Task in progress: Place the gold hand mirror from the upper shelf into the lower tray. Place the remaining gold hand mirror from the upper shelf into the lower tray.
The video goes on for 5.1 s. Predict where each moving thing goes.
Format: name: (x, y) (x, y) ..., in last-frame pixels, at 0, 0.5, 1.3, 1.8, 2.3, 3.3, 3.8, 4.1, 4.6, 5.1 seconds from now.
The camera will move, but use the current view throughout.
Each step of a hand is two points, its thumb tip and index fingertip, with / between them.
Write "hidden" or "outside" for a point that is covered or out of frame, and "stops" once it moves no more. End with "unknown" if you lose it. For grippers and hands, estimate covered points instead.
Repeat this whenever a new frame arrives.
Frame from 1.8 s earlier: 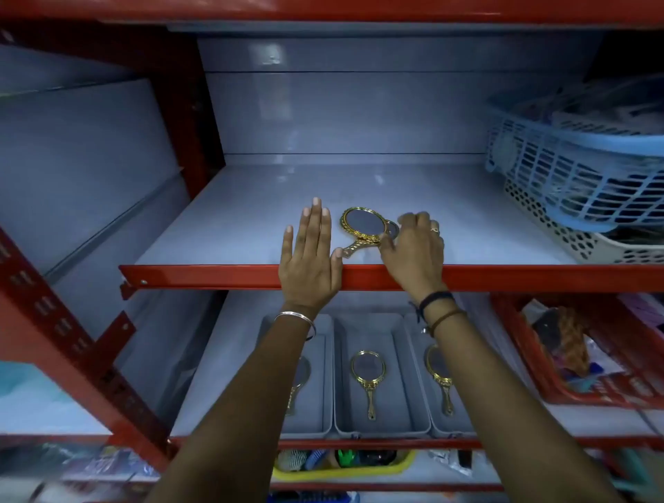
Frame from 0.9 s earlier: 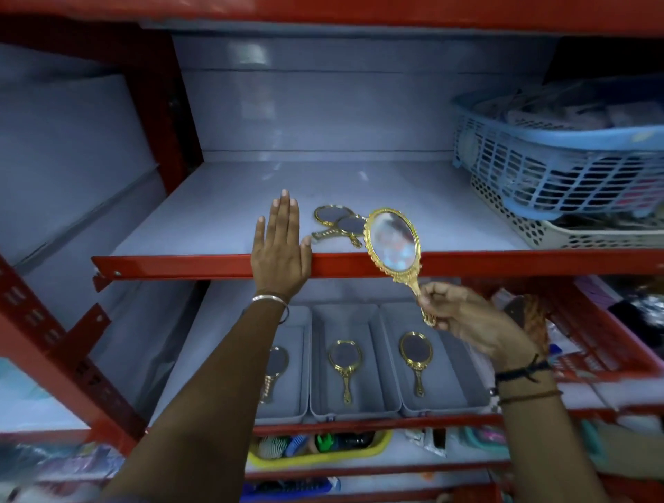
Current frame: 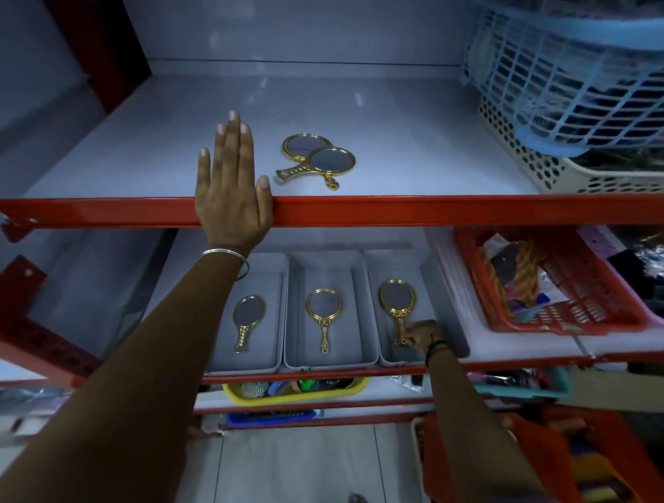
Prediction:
small oval gold hand mirror: (329, 161) (329, 161) (310, 151) (274, 168) (243, 308) (235, 317) stops
round gold hand mirror: (307, 147) (307, 147) (307, 147) (307, 147) (307, 147) (307, 147) (297, 132) (289, 133) (321, 296) (324, 305)
left hand: (260, 170)/(235, 124) (248, 173)/(225, 122) (207, 167)/(186, 116) (199, 174)/(181, 124) (198, 174)/(180, 124) (195, 175)/(182, 129) stops
right hand: (401, 330)/(402, 340) (388, 224)/(393, 239) (301, 166)/(307, 162) (271, 221)/(267, 223) (242, 345)/(242, 341) (314, 160)/(335, 158) (303, 165)/(312, 163) (291, 201)/(293, 200) (322, 338)/(323, 336) (323, 338)/(323, 338)

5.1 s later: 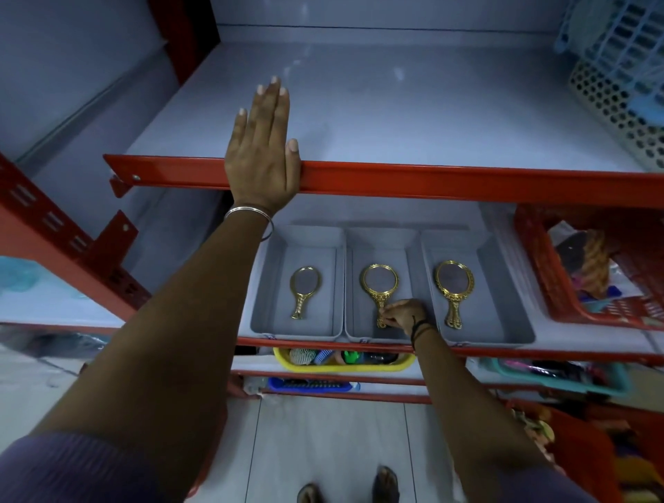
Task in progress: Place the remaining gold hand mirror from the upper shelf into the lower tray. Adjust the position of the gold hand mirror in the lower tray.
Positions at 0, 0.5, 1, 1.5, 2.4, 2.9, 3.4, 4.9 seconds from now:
left hand: (290, 138)/(278, 92) (306, 240)/(309, 214) (280, 296)/(281, 300) (287, 301)/(292, 308) (293, 301)/(293, 309) (331, 272)/(338, 271) (370, 306)/(367, 306) (457, 311)/(451, 310)
right hand: (380, 313)/(380, 312) (336, 287)/(329, 285) (311, 305)/(309, 312) (309, 306)/(306, 312) (310, 306)/(305, 311) (359, 282)/(354, 284) (387, 314)/(381, 315) (468, 317)/(461, 317)

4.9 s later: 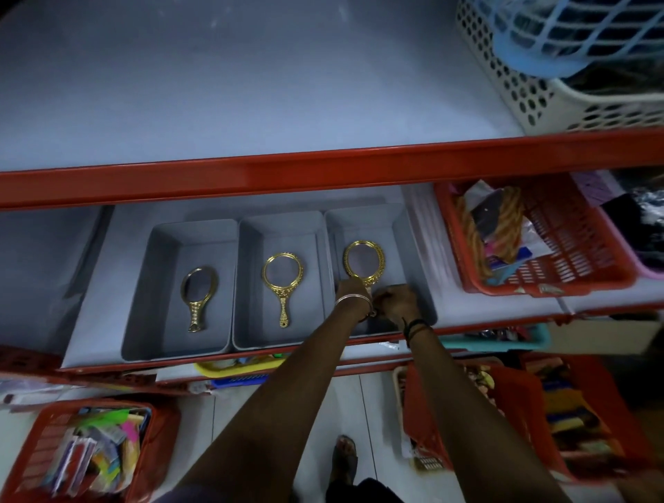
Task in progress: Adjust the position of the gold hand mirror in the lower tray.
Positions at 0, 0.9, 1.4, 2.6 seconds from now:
right hand: (377, 301)/(372, 301) (379, 308)/(373, 303) (387, 301)/(376, 298) (383, 277)/(380, 285)

